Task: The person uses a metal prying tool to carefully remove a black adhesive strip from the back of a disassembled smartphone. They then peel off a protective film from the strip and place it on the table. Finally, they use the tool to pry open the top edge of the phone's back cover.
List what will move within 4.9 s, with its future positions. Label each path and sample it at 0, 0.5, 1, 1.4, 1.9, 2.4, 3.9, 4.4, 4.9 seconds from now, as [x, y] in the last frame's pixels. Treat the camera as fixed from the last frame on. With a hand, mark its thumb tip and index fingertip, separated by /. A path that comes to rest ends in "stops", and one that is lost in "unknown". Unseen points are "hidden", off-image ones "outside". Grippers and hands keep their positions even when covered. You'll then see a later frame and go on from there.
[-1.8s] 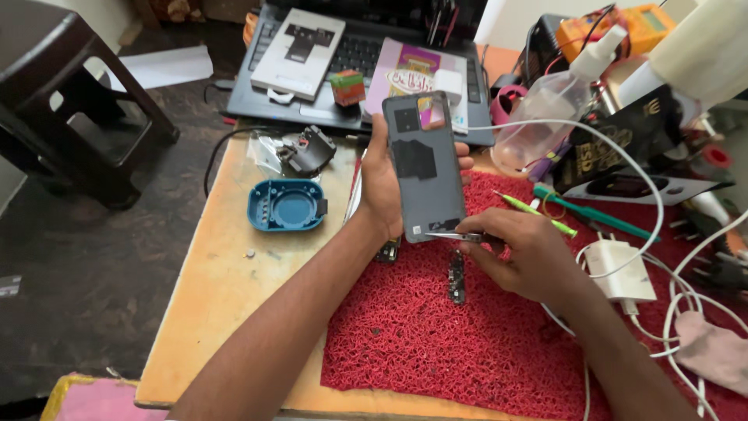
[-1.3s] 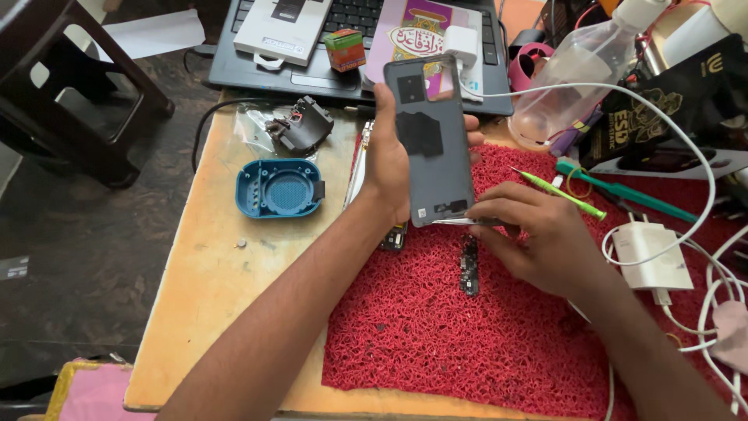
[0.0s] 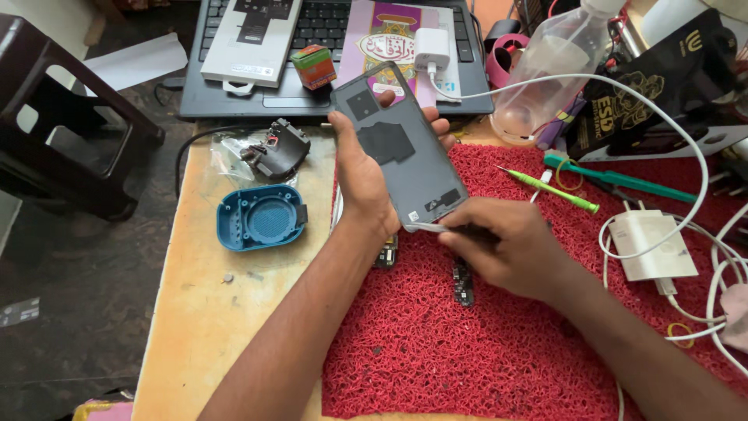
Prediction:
grey phone back cover: [399, 146] [402, 142] [407, 144] [460, 100] [438, 116] [462, 118] [471, 120] [469, 125] [472, 114]
metal tweezers: [446, 230] [454, 224] [504, 201] [525, 180] [479, 200] [497, 239] stops
left hand: [325, 114]/[392, 97] [332, 107]/[404, 91] [336, 103]/[411, 89] [462, 140]/[487, 139] [410, 122]/[471, 133] [437, 121]/[491, 142] [453, 129]/[493, 148] [454, 130]/[493, 150] [454, 124]/[496, 141]
right hand: [445, 241]/[446, 227] [458, 233]/[455, 220] [469, 205]/[484, 192] [495, 181]/[501, 195] [471, 210]/[477, 187] [485, 235]/[488, 208] [455, 340]/[440, 309] outside/[425, 397] outside

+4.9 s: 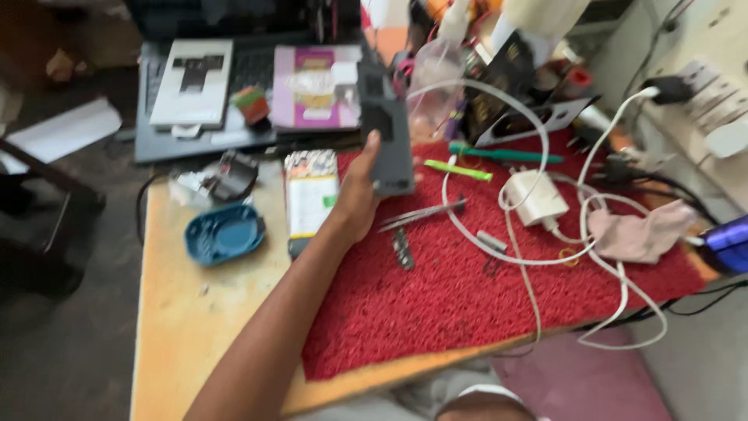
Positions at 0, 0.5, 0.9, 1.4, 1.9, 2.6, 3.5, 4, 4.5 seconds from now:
grey phone back cover: [387, 126] [382, 133] [367, 128] [370, 128] [372, 142] [372, 148] stops
metal tweezers: [422, 214] [422, 214] [406, 220] [421, 187] [412, 200] [411, 202] [409, 202] stops
left hand: [373, 134]/[411, 145] [350, 132]/[402, 143] [334, 133]/[387, 139] [340, 131]/[382, 136] [372, 157]/[404, 160] [371, 163]/[399, 165] [361, 157]/[404, 161] [357, 157]/[402, 159] [352, 157]/[397, 157]
right hand: [391, 412]/[355, 394] [393, 305]/[358, 292] [423, 228]/[423, 219] [440, 193]/[427, 181] [414, 206]/[415, 190] [412, 209]/[413, 193] [410, 211]/[411, 197] [407, 211]/[408, 197] [403, 212]/[406, 198]

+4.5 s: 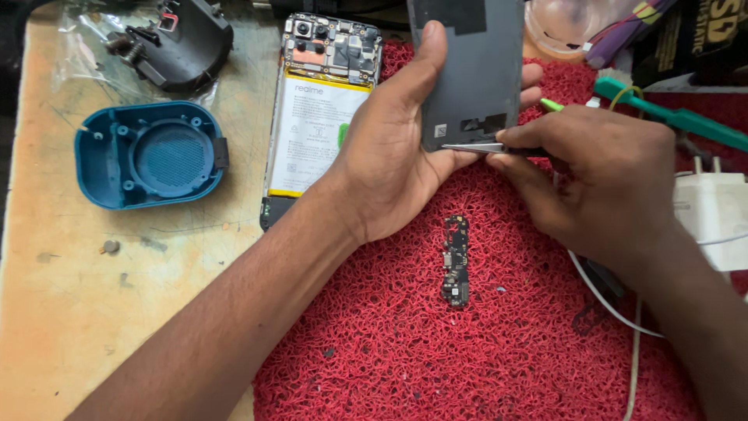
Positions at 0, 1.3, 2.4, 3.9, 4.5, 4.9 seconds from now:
grey phone back cover: [469, 23] [445, 23] [450, 9] [458, 12] [461, 11] [446, 16]
metal tweezers: [498, 149] [484, 143] [495, 138] [487, 141] [509, 139] [522, 138]
left hand: [424, 27]/[517, 44] [397, 24]/[499, 37] [403, 16]/[505, 36] [407, 14]/[506, 38] [421, 11]/[512, 36] [433, 21]/[501, 46]
right hand: [491, 161]/[508, 140] [480, 151]/[498, 131] [495, 147]/[502, 123] [492, 143]/[498, 129] [519, 147]/[520, 135] [512, 151]/[521, 122]

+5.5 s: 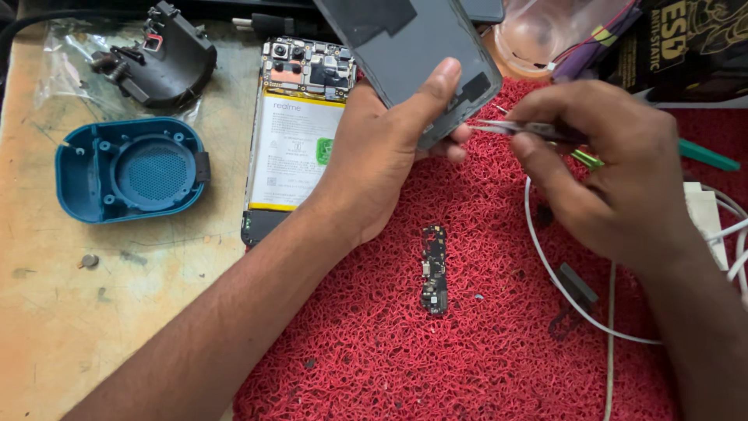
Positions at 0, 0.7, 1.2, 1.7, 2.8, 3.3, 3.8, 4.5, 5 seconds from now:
grey phone back cover: [401, 26] [400, 37] [410, 44] [411, 45] [412, 47] [416, 49] [408, 43] [406, 41] [414, 49]
metal tweezers: [526, 130] [551, 105] [529, 121] [518, 132] [519, 137] [520, 138] [521, 116] [538, 108] [538, 127]
left hand: [453, 71]/[461, 91] [461, 104]/[457, 84] [462, 111]/[463, 98] [461, 111]/[465, 104] [465, 115]/[466, 101] [467, 117]/[470, 108] [460, 107]/[461, 91] [456, 110]/[459, 95] [450, 120]/[458, 97]
right hand: [517, 141]/[526, 115] [550, 111]/[562, 100] [522, 130]/[526, 108] [508, 138]/[519, 126] [502, 139]/[518, 125] [502, 136]/[523, 124] [513, 126]/[513, 110] [522, 112]/[523, 95] [510, 136]/[518, 107]

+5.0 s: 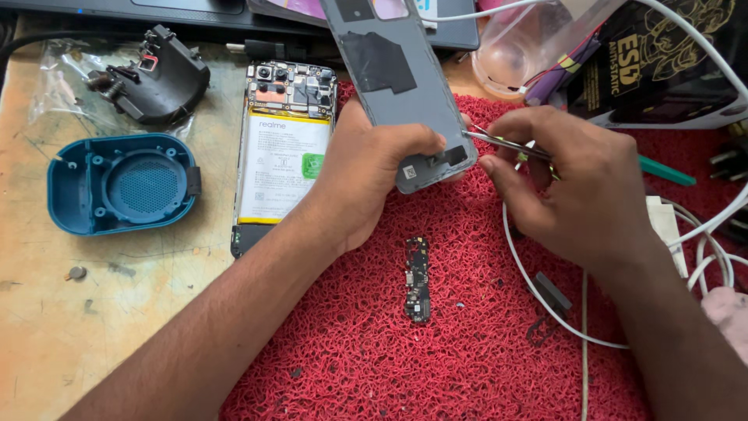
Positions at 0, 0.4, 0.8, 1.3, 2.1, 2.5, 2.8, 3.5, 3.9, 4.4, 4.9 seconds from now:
grey phone back cover: [400, 74] [415, 60] [419, 60] [429, 66] [439, 72] [443, 75] [446, 79] stops
metal tweezers: [514, 146] [495, 135] [511, 142] [511, 150] [494, 152] [486, 153] [504, 157] [486, 157] [509, 158] [515, 159] [506, 159]
left hand: [434, 139]/[441, 118] [438, 130]/[440, 109] [439, 132]/[442, 113] [443, 142]/[437, 82] [438, 148]/[430, 78] [440, 148]/[432, 74] [441, 149]/[435, 80] [443, 150]/[438, 88] [442, 148]/[437, 83] [445, 147]/[436, 77] [445, 145]/[437, 85]
right hand: [490, 155]/[496, 128] [499, 141]/[500, 126] [493, 145]/[501, 132] [494, 158]/[495, 140] [492, 159]/[499, 140] [494, 158]/[496, 145] [490, 165]/[495, 146] [488, 165]/[492, 150] stops

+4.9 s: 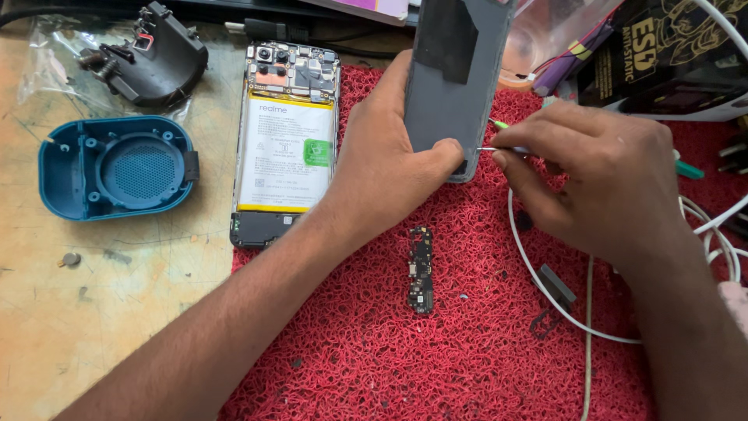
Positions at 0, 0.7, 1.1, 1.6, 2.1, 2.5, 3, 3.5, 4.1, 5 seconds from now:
grey phone back cover: [460, 64] [464, 70] [464, 71] [469, 71] [468, 72] [469, 73] [467, 71] [469, 72] [470, 77] [472, 78]
left hand: [453, 135]/[446, 72] [453, 143]/[447, 60] [451, 144]/[451, 66] [457, 146]/[454, 68] [453, 146]/[454, 70] [454, 145]/[455, 75] [453, 146]/[454, 68] [455, 147]/[455, 69] [455, 143]/[452, 53] [460, 131]/[442, 45]
right hand: [500, 159]/[504, 146] [533, 178]/[519, 172] [535, 179]/[528, 183] [525, 187]/[528, 157] [527, 180]/[527, 182] [508, 185]/[504, 166] [516, 189]/[510, 183] [509, 194]/[499, 183] [546, 182]/[544, 183] [594, 154]/[587, 142]

